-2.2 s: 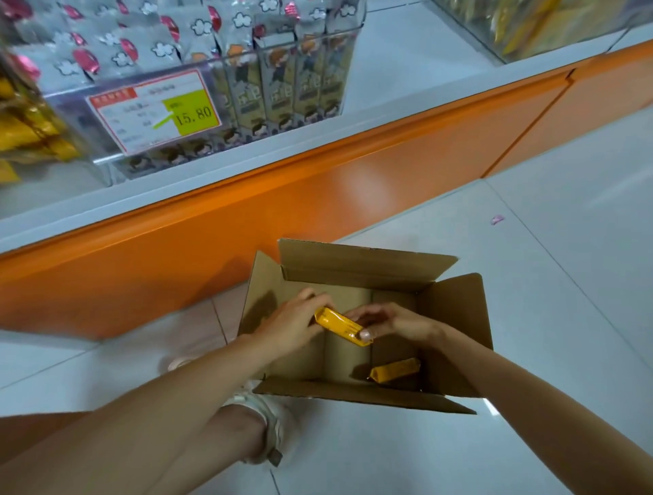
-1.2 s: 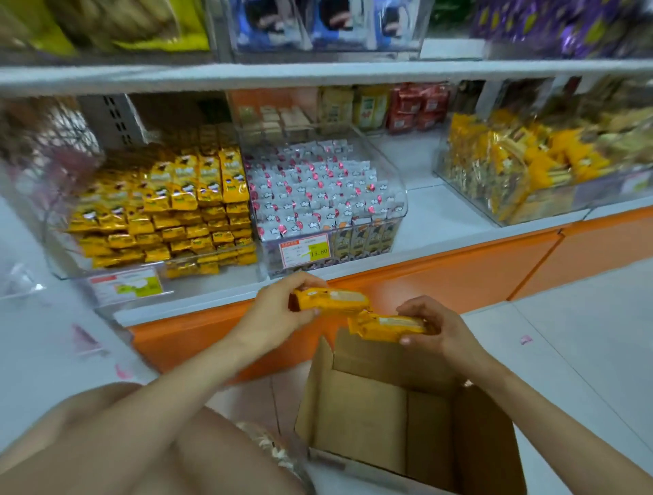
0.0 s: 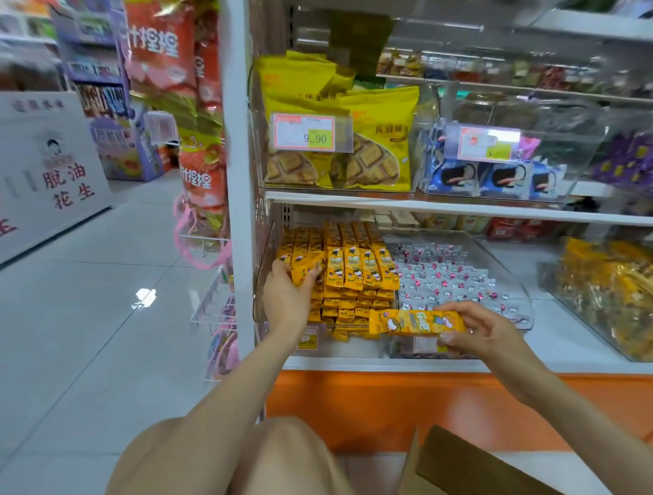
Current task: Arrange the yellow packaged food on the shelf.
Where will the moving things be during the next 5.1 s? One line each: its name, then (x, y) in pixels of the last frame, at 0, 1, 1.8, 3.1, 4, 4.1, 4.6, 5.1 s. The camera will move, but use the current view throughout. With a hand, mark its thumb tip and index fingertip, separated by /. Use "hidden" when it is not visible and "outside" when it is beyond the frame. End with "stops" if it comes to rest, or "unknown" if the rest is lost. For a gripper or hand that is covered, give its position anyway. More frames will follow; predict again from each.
yellow snack packet: (416, 322) (399, 302) (291, 257) (297, 261) (291, 246) (299, 245) hidden hidden
left hand: (313, 267)/(292, 273) (313, 260)/(304, 258) (292, 269)/(281, 274) (294, 279)/(298, 254) (293, 251)/(292, 231) (296, 241)/(297, 225) (307, 237)/(299, 238) (319, 257)/(296, 237)
right hand: (440, 339)/(434, 312) (417, 306)/(417, 281) (374, 264)/(368, 253) (378, 292)/(374, 260) (344, 267)/(341, 251) (362, 269)/(357, 254) (391, 281)/(384, 267) (385, 287)/(379, 266)

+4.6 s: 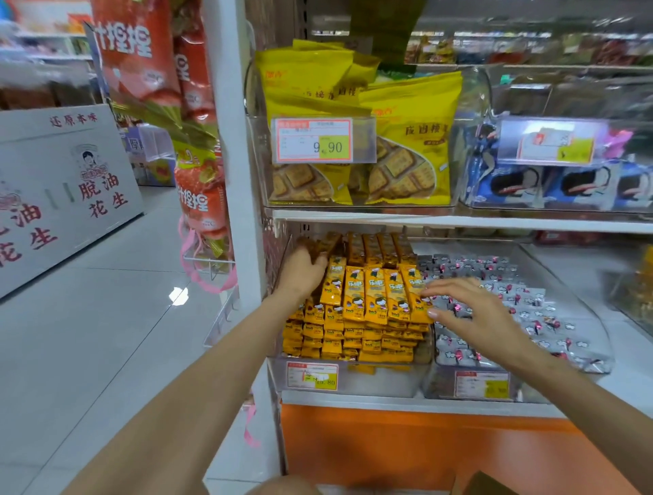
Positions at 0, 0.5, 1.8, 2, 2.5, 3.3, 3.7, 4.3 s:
yellow snack packet: hidden hidden (316, 300) (315, 295) (307, 289) stops
left hand: (325, 255)/(317, 255) (340, 278)/(313, 254) (326, 271)/(313, 255) (326, 301)/(310, 275) (373, 325)/(356, 276) (373, 315)/(355, 276) (369, 301)/(349, 274) (381, 309)/(365, 278)
right hand: (426, 311)/(417, 293) (418, 319)/(411, 293) (427, 317)/(417, 294) (425, 315)/(415, 291) (417, 320)/(410, 287) (421, 289)/(424, 275) (416, 292)/(422, 284) (410, 314)/(405, 284)

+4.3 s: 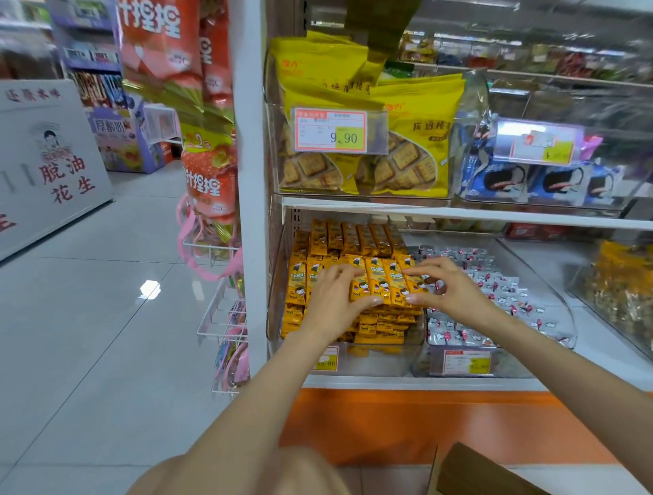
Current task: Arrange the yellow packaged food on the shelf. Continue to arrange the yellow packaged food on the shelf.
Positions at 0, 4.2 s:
left hand: (381, 294)/(364, 265) (271, 364)/(286, 333)
right hand: (405, 299)/(401, 272) (292, 333)/(280, 318)

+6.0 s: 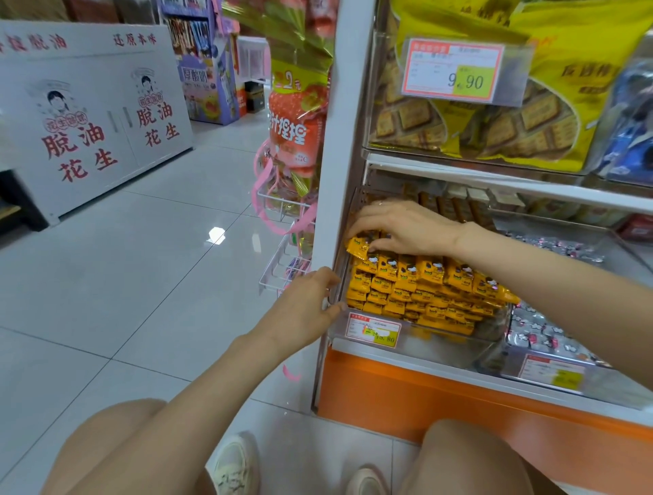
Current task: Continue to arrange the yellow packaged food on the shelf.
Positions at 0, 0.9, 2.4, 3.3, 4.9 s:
yellow snack packet: (407, 269) (407, 269) (407, 269) (412, 249) (413, 249)
left hand: (345, 298)/(339, 277) (336, 285)/(333, 269) (340, 282)/(341, 266) (372, 289)/(362, 246) (356, 283)/(356, 261)
right hand: (367, 248)/(349, 232) (356, 240)/(346, 221) (343, 252)/(354, 200) (394, 258)/(383, 209) (387, 238)/(377, 203)

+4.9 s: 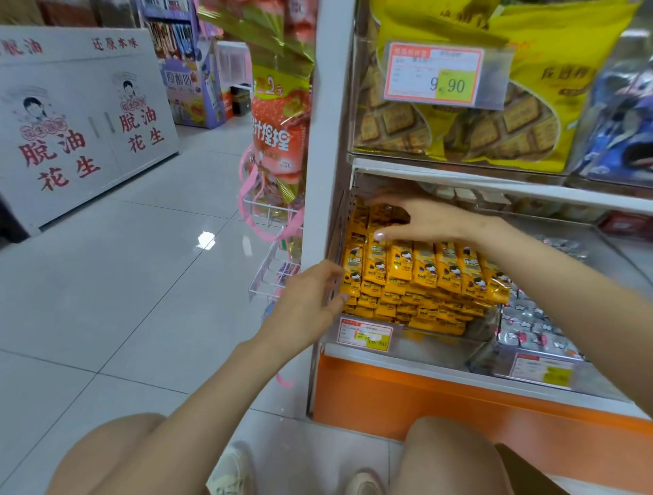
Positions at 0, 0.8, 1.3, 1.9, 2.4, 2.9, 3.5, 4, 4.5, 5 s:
left hand: (346, 289)/(345, 266) (387, 212)/(363, 223) (400, 219)/(374, 235) (370, 305)/(358, 261) (351, 285)/(352, 256) (368, 296)/(397, 298) (381, 302)/(402, 306) (401, 291)/(409, 288) (392, 284)/(380, 238) (389, 280)/(382, 249)
right hand: (375, 242)/(365, 206) (504, 238)/(482, 234) (496, 245)/(478, 232) (484, 291)/(476, 245) (485, 282)/(487, 241) (474, 301)/(448, 298) (456, 311)/(439, 315) (450, 294)/(435, 295) (479, 273)/(483, 226) (481, 285)/(475, 246)

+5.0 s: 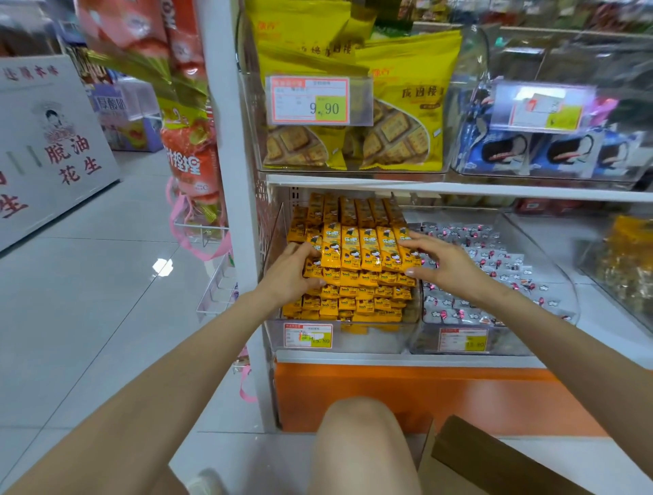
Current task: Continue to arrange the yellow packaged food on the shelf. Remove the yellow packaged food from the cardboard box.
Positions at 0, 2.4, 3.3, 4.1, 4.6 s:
left hand: (326, 281)/(317, 253) (336, 317)/(313, 328) (323, 330)/(322, 315) (339, 249)/(328, 210) (343, 246)/(319, 227)
right hand: (405, 274)/(396, 240) (342, 312)/(347, 326) (362, 329)/(350, 314) (393, 252)/(399, 219) (390, 242)/(402, 239)

